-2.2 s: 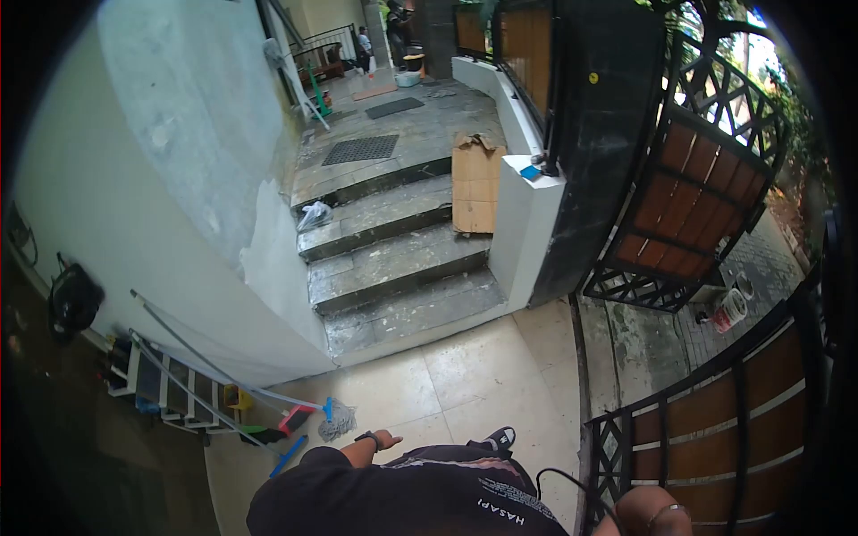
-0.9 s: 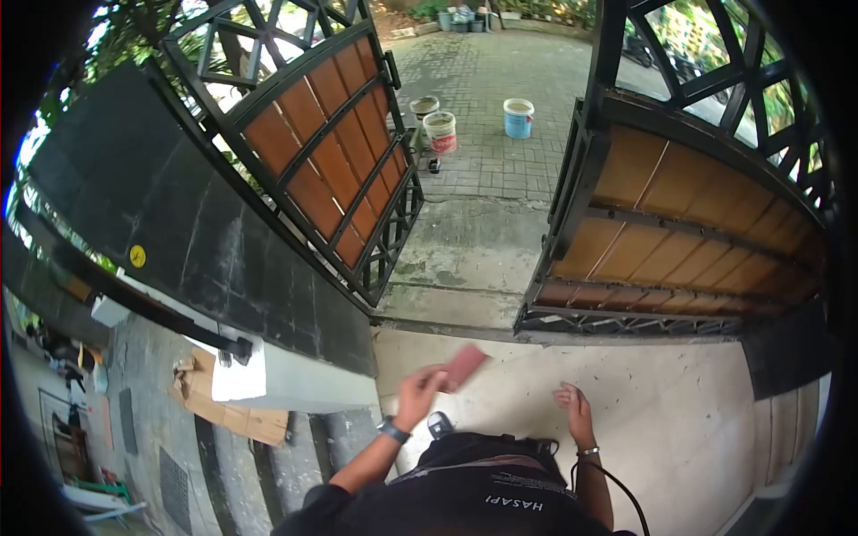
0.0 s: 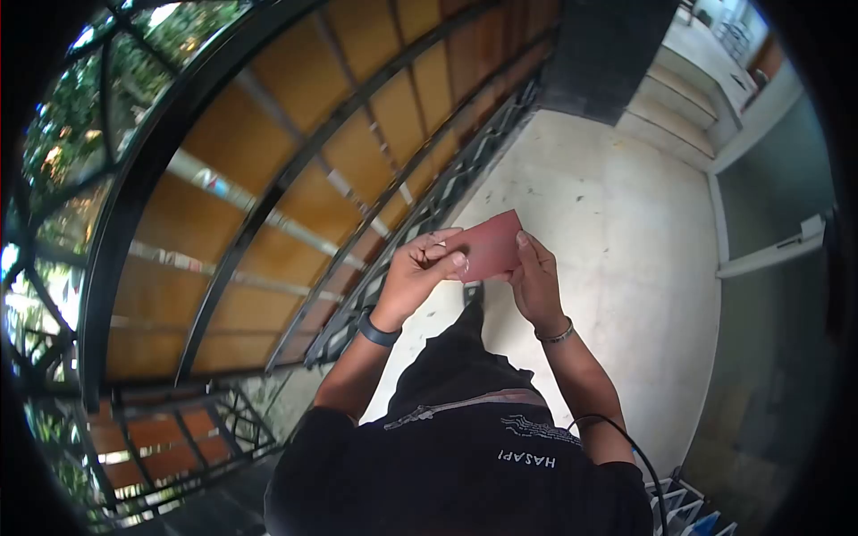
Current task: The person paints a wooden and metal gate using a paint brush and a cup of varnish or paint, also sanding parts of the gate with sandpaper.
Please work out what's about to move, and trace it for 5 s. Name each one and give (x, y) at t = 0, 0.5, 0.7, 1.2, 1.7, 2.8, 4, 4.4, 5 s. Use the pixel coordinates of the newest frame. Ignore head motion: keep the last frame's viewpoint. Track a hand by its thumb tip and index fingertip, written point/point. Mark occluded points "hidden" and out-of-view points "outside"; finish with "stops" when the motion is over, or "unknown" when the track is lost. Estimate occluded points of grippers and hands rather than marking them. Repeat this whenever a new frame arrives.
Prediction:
red and blue sandpaper: (484, 247) (551, 95) (558, 62) (558, 31) outside outside outside stops
left hand: (459, 257)/(461, 242) (538, 87)/(539, 89) (543, 59)/(543, 65) (559, 23)/(556, 31) outside outside outside outside unknown
right hand: (520, 240)/(497, 234) (583, 92)/(561, 86) (570, 53)/(561, 51) (568, 27)/(559, 27) outside outside outside outside outside

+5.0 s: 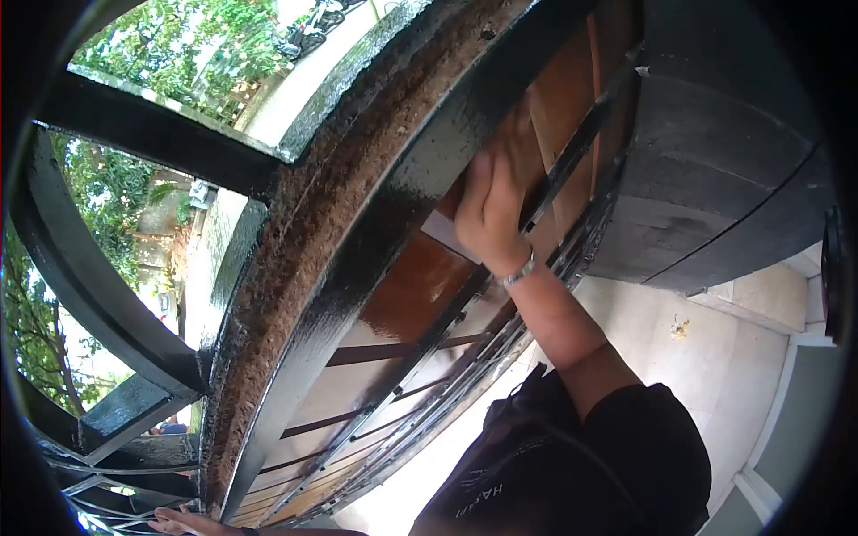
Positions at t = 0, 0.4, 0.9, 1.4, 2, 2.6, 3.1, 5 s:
red and blue sandpaper: (437, 215) (445, 209) (457, 200) (464, 201) (473, 203) (514, 135) (454, 195) hidden
right hand: (464, 163)/(473, 113) (494, 140)/(506, 100) (441, 202)/(438, 159) (489, 157)/(499, 117) (452, 205)/(459, 158) (478, 162)/(493, 114) (436, 220)/(442, 173) (493, 219)/(508, 190)

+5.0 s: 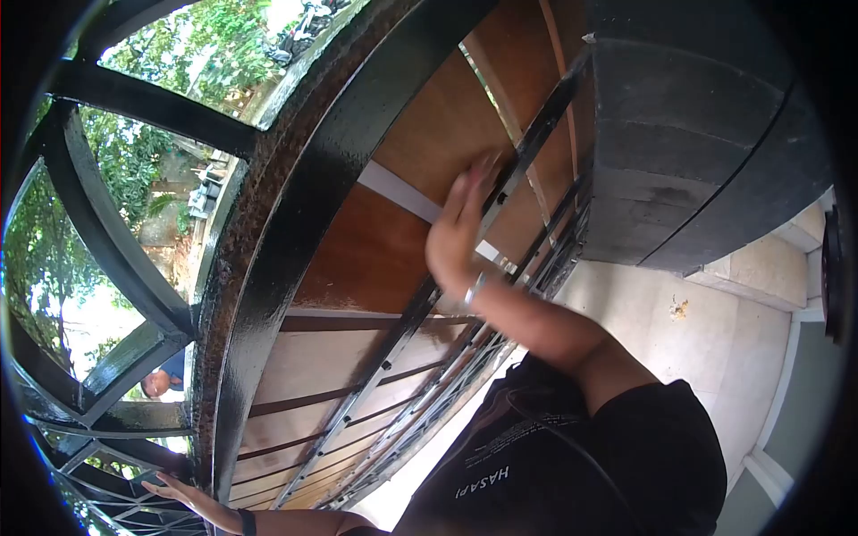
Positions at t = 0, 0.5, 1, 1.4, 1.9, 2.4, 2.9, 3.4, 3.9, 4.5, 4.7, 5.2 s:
red and blue sandpaper: hidden (458, 191) (460, 185) (499, 154) (508, 151) (522, 239) (551, 348) (420, 184) (383, 185) (428, 215) (398, 178) (408, 186)
right hand: (458, 188)/(474, 162) (432, 221)/(456, 185) (448, 193)/(478, 162) (446, 190)/(471, 151) (492, 155)/(507, 145) (533, 251)/(534, 227) (565, 359)/(556, 329) (795, 147)/(789, 129) (778, 99)/(780, 84) (773, 98)/(775, 79) (771, 108)/(770, 83) (770, 105)/(769, 81)

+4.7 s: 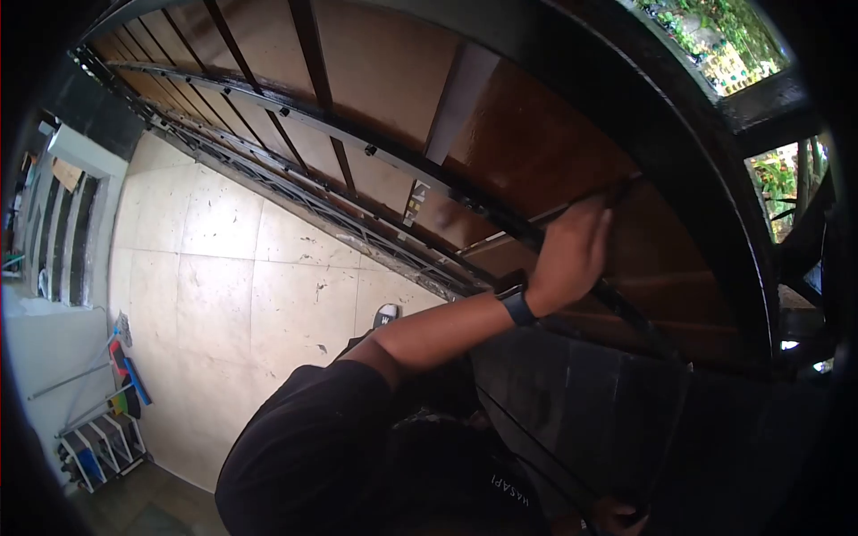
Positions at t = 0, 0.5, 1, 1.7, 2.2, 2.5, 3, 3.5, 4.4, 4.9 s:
red and blue sandpaper: (614, 196) (605, 203) (575, 209) stops
left hand: (592, 211)/(590, 195) (591, 234)/(597, 209) (572, 233)/(575, 210) (592, 231)/(594, 208) (575, 221)/(573, 210) (570, 232)/(571, 211) (568, 226)/(569, 214) (562, 228)/(563, 212) (566, 233)/(567, 211) (568, 234)/(566, 213)
right hand: (634, 510)/(647, 511) (635, 510)/(647, 511) (636, 512)/(648, 512) (636, 514)/(650, 511) (633, 512)/(648, 511) (636, 510)/(648, 509) (635, 512)/(644, 509) (632, 511)/(645, 507) (623, 504)/(637, 512) (598, 472)/(602, 482)

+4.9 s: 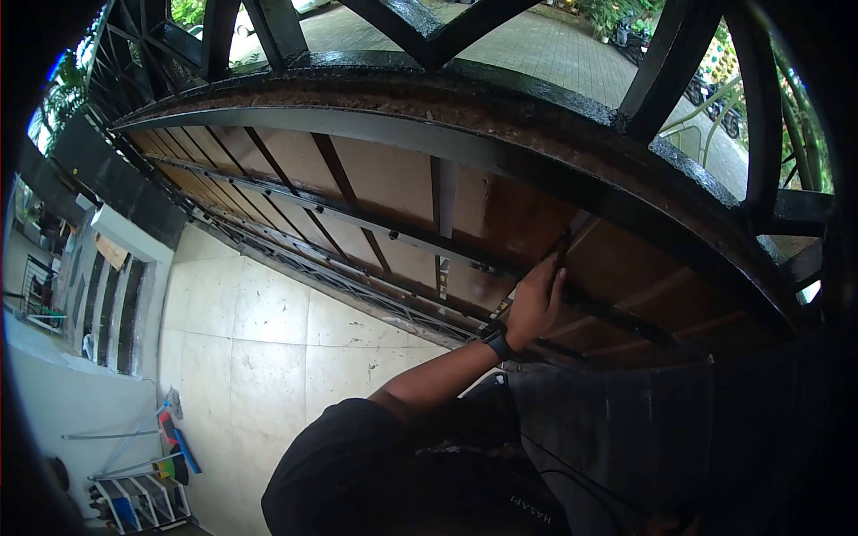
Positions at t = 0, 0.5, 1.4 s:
red and blue sandpaper: (560, 245) (562, 246) (564, 390)
left hand: (562, 271)/(559, 254) (554, 283)/(556, 256) (549, 390)/(547, 383)

